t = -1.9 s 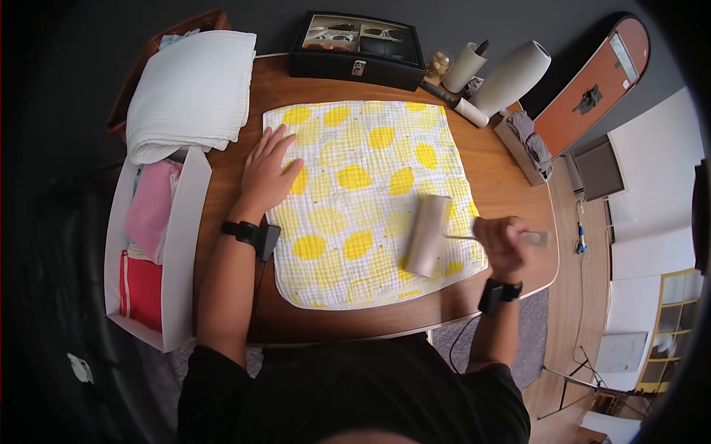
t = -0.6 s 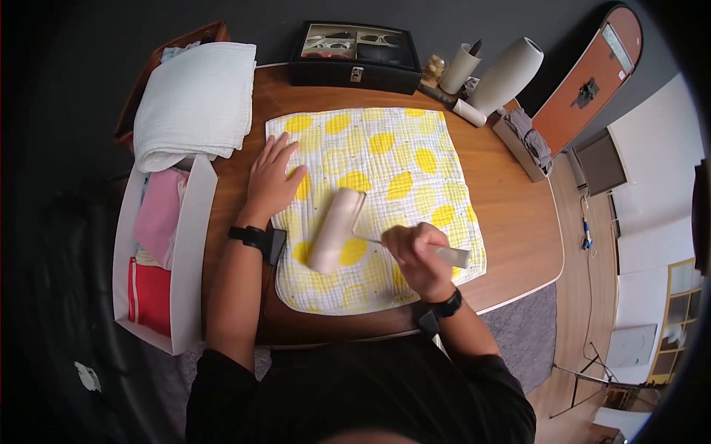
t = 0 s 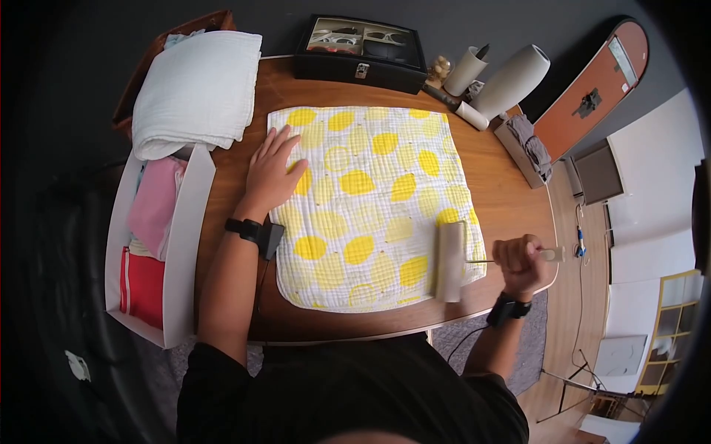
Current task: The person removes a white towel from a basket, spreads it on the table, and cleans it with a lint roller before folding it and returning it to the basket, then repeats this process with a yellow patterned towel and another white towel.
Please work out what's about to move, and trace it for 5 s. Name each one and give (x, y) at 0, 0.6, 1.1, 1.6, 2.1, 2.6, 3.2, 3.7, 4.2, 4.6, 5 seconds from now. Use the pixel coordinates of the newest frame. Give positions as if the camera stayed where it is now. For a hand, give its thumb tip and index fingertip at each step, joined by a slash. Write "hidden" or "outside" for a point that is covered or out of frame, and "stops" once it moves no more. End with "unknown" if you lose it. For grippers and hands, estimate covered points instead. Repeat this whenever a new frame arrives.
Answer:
lint roller with white handle: (451, 261) (401, 261) (361, 256) (433, 263) (322, 259) (461, 265) (308, 234) (329, 239) (259, 212) (309, 236) (294, 304)
right hand: (532, 246)/(527, 263) (499, 250)/(495, 267) (468, 238)/(463, 257) (529, 252)/(519, 266) (428, 241)/(426, 260) (546, 252)/(537, 268) (400, 233)/(408, 254) (413, 243)/(418, 264) (328, 190)/(337, 213) (405, 224)/(414, 241) (392, 288)/(403, 300)

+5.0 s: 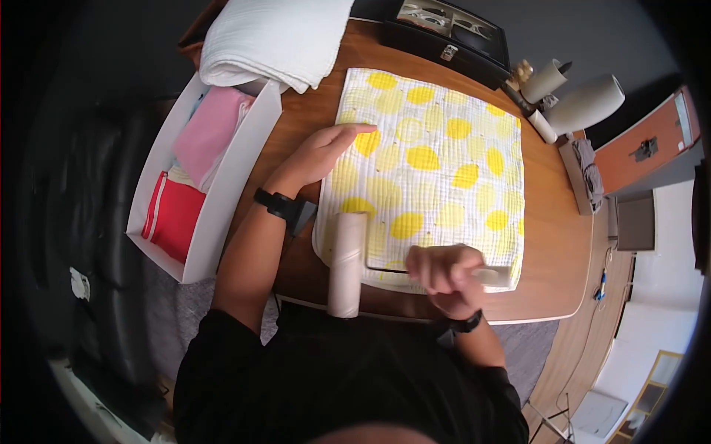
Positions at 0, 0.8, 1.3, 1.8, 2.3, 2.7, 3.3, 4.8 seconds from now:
lint roller with white handle: (349, 265) (490, 262) (464, 234) (506, 175) (496, 248) (510, 143) (504, 203) (489, 107)
left hand: (357, 135)/(375, 134) (376, 169)/(386, 142) (379, 169)/(389, 141) (381, 172)/(389, 139) (382, 180)/(387, 139) unknown
right hand: (460, 270)/(460, 286) (576, 274)/(566, 287) (492, 299)/(494, 304) (536, 218)/(528, 224) (511, 280)/(512, 280) (509, 189)/(510, 191) (511, 244)/(511, 245) (481, 165)/(483, 153)

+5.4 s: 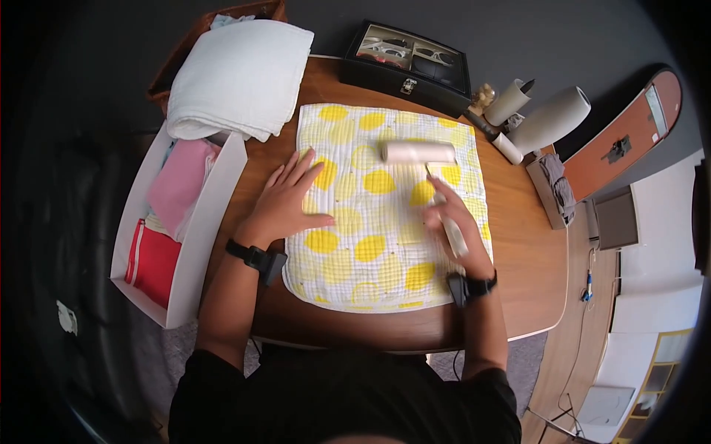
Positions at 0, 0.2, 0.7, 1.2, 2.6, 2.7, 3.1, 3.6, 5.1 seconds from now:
lint roller with white handle: (419, 153) (415, 125) (426, 218) (440, 127) (421, 224) (418, 270) (421, 212) (430, 173) (415, 277)
left hand: (328, 222)/(317, 165) (329, 221)/(317, 165) (325, 204)/(322, 168) (327, 202)/(320, 163) (323, 189)/(319, 159) (321, 186)/(317, 160) (313, 182)/(309, 160) stops
right hand: (427, 222)/(430, 217) (415, 197)/(420, 185) (401, 313)/(411, 288) (414, 185)/(421, 179) (432, 297)/(445, 273) (433, 326)/(449, 307) (421, 259)/(436, 255) (429, 246)/(435, 234) (518, 247)/(512, 268)

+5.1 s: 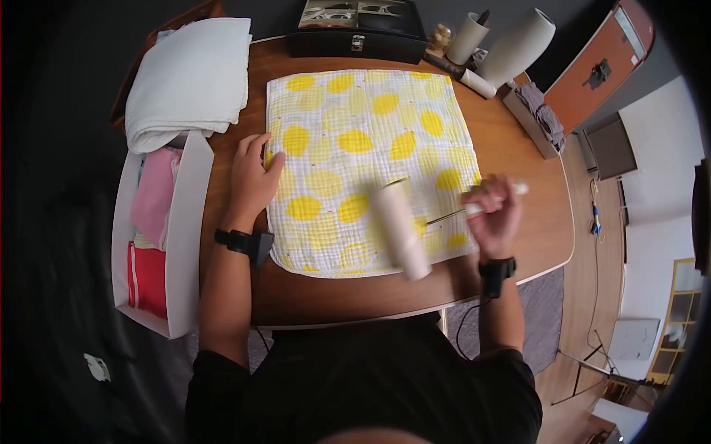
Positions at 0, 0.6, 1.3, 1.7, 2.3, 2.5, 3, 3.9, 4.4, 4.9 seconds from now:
lint roller with white handle: (402, 230) (473, 225) (400, 225) (469, 214) (354, 196) (433, 217) (331, 126) (310, 141) (297, 157) (290, 107)
left hand: (280, 155)/(268, 137) (280, 156)/(267, 136) (281, 156)/(268, 136) (278, 155)/(266, 135) (276, 156)/(268, 137) (269, 154)/(266, 137) (267, 155)/(264, 140) (260, 155)/(258, 138) (248, 149)/(249, 140) (233, 140)/(241, 138)
right hand: (506, 177)/(505, 202) (550, 197)/(548, 216) (505, 188)/(489, 195) (550, 207)/(538, 215) (465, 203)/(461, 197) (525, 246)/(519, 237) (389, 177)/(386, 168) (344, 180)/(343, 163) (333, 230)/(332, 202) (305, 140)/(305, 129)

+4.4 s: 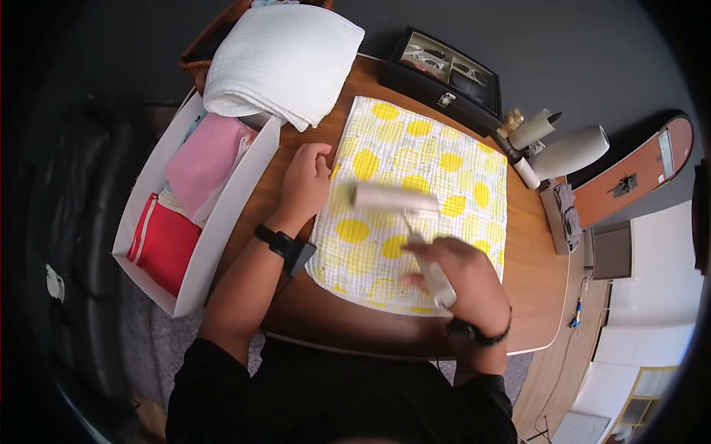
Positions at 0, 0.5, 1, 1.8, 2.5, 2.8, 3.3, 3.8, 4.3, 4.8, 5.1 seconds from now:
lint roller with white handle: (396, 201) (397, 148) (383, 246) (398, 159) (404, 102) (398, 124) (398, 167) (398, 179) (401, 117) (391, 236) (389, 123)
left hand: (323, 159)/(326, 151) (314, 145)/(319, 146) (320, 145)/(323, 148) (320, 149)/(329, 154) (330, 160)/(328, 153) (326, 157)/(327, 153) (326, 152)/(327, 152) (319, 148)/(327, 157) (310, 146)/(322, 150) (294, 138)/(317, 143) (293, 139)/(317, 144)
right hand: (407, 277)/(414, 253) (399, 184)/(404, 175) (404, 334)/(405, 319) (394, 250)/(402, 229) (391, 183)/(395, 168) (396, 218)/(403, 198) (399, 273)/(397, 253) (394, 306)/(396, 281) (380, 226)/(386, 205) (404, 367)/(400, 344) (393, 215)/(392, 201)

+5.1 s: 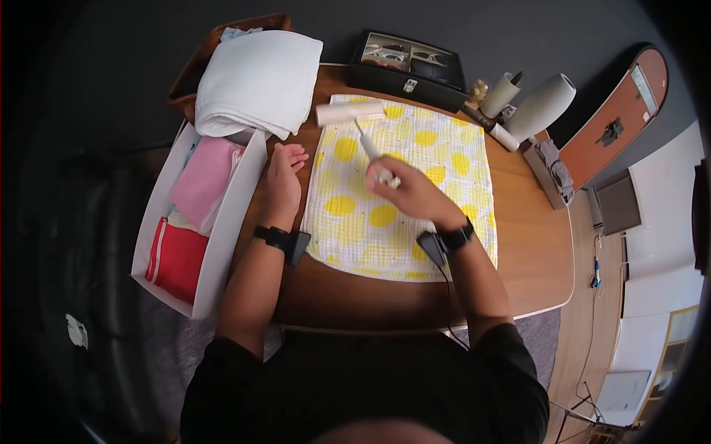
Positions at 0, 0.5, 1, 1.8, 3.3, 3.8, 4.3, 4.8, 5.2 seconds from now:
lint roller with white handle: (351, 113) (362, 166) (400, 219) (453, 220) (388, 216) (465, 253) (394, 232) (493, 218) (402, 233)
left hand: (277, 146)/(299, 148) (276, 145)/(299, 148) (295, 146)/(313, 156) (331, 171)/(328, 163) (326, 171)/(329, 163) (326, 169)/(329, 161) (330, 170)/(330, 162) (336, 175)/(330, 161) (337, 176)/(332, 162)
right hand: (372, 191)/(369, 179) (405, 275)/(400, 260) (499, 211)/(500, 213) (535, 211)/(527, 211) (480, 208)/(468, 208) (544, 244)/(537, 243) (485, 221)/(475, 223) (557, 189)/(553, 195) (479, 174)/(469, 181)

